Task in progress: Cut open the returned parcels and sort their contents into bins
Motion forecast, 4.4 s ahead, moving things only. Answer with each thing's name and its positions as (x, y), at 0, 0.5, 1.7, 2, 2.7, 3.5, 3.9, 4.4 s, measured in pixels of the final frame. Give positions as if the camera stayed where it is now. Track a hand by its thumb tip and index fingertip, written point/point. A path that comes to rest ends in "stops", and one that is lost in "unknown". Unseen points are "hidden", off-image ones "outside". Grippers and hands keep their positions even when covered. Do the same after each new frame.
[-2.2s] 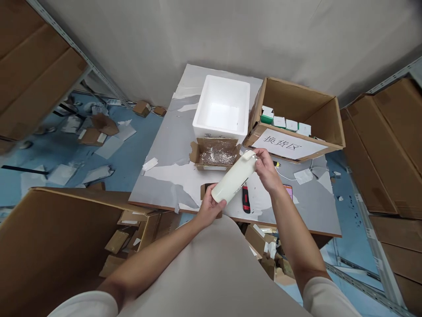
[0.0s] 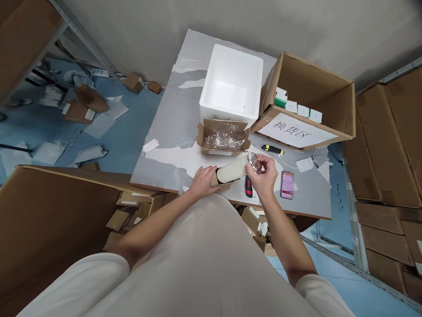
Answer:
cream bottle with metal lid: (235, 169) (220, 179) hidden hidden hidden hidden hidden hidden
green and white product box: (217, 180) (219, 183) (222, 182) (221, 178) (220, 176) (378, 99) (328, 122) (328, 119)
left hand: (222, 188)/(218, 167) (217, 187)/(216, 170) (214, 188)/(218, 175) (218, 189)/(218, 172) (219, 172)/(222, 160) (217, 153)/(222, 152) (218, 152)/(222, 152) (209, 155)/(204, 141)
right hand: (247, 167)/(257, 161) (217, 183)/(220, 173) (227, 191)/(223, 178) (223, 179)/(220, 171) (221, 186)/(220, 177) (379, 104)/(405, 100) (325, 124)/(331, 126) (297, 145)/(299, 138)

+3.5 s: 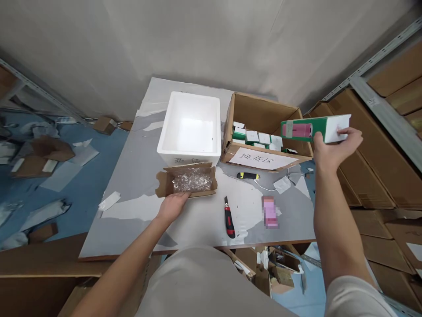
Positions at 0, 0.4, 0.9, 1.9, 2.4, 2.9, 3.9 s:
green and white product box: (315, 129) (289, 144) (288, 141) (288, 141) (288, 141) hidden hidden
open cardboard box with bubble wrap: (189, 181) (189, 181) (188, 183) outside hidden hidden hidden
left hand: (183, 200)/(190, 196) (184, 199)/(191, 196) (172, 206)/(164, 192) (242, 308)/(255, 288) (237, 256)/(239, 238) (91, 289)/(84, 278) (79, 280)/(75, 280)
right hand: (317, 136)/(335, 132) (286, 147)/(292, 148) (263, 176)/(264, 168) outside outside (180, 218)/(178, 209) (93, 256)/(88, 248)

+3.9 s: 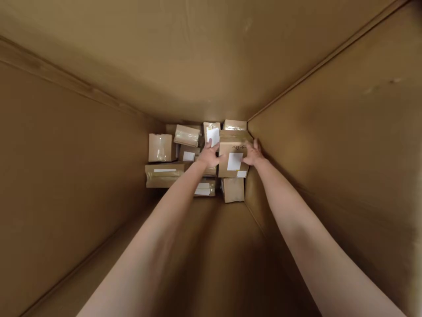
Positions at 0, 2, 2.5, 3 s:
large cardboard parcel with white label: (233, 156) (198, 156) (200, 157) (147, 219)
right hand: (239, 155)/(245, 143) (186, 171)/(184, 152) (220, 156)/(224, 152) (290, 243)/(272, 189)

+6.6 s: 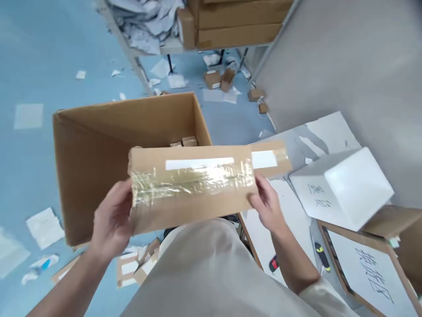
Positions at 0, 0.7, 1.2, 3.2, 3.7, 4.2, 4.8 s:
medium cardboard parcel with shiny tape: (193, 186) (268, 191) (273, 191) hidden (273, 191) stops
small taped parcel with white labels: hidden hidden hidden hidden (155, 159) (265, 252) (298, 247)
left hand: (131, 220)/(146, 178) (266, 213)/(257, 199) (254, 209)/(250, 193) unknown
right hand: (251, 195)/(248, 172) (297, 193)/(295, 187) (300, 195)/(309, 186) unknown

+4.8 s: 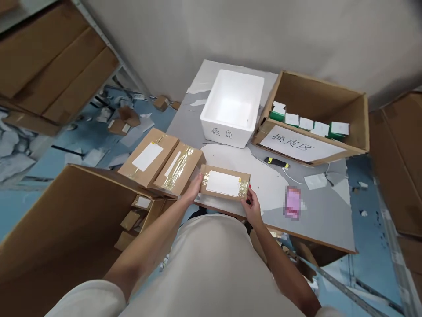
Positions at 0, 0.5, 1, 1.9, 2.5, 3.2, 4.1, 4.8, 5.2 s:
right hand: (242, 199)/(247, 187) (236, 198)/(244, 190) (234, 201)/(240, 188) (239, 206)/(242, 194) (246, 195)/(241, 197) (237, 202)/(244, 187) (243, 188)/(240, 188) (236, 204)/(239, 193) (244, 189)/(241, 197)

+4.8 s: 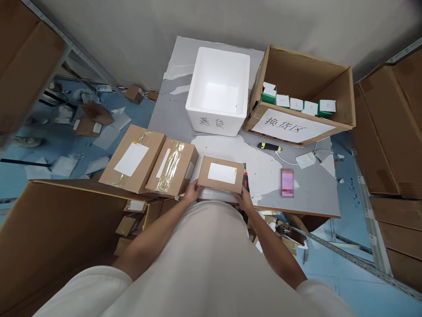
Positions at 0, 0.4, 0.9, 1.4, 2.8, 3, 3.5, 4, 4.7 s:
red and black utility knife: (246, 179) (246, 179) (246, 179) (245, 177) (215, 178) (223, 180) (262, 190) (271, 191) (264, 189)
left hand: (205, 186)/(204, 180) (202, 173)/(202, 176) (209, 182)/(198, 172) (210, 184)/(205, 175) (209, 187)/(215, 181) (210, 187)/(215, 182) (211, 187)/(216, 182) (223, 190)/(220, 168) (224, 186)/(222, 162)
right hand: (236, 194)/(237, 182) (243, 179)/(240, 186) (243, 182)/(240, 181) (243, 185)/(248, 178) (226, 181)/(212, 174) (233, 183)/(220, 176) (276, 195)/(254, 184) (262, 193)/(261, 182) (260, 199)/(257, 186)

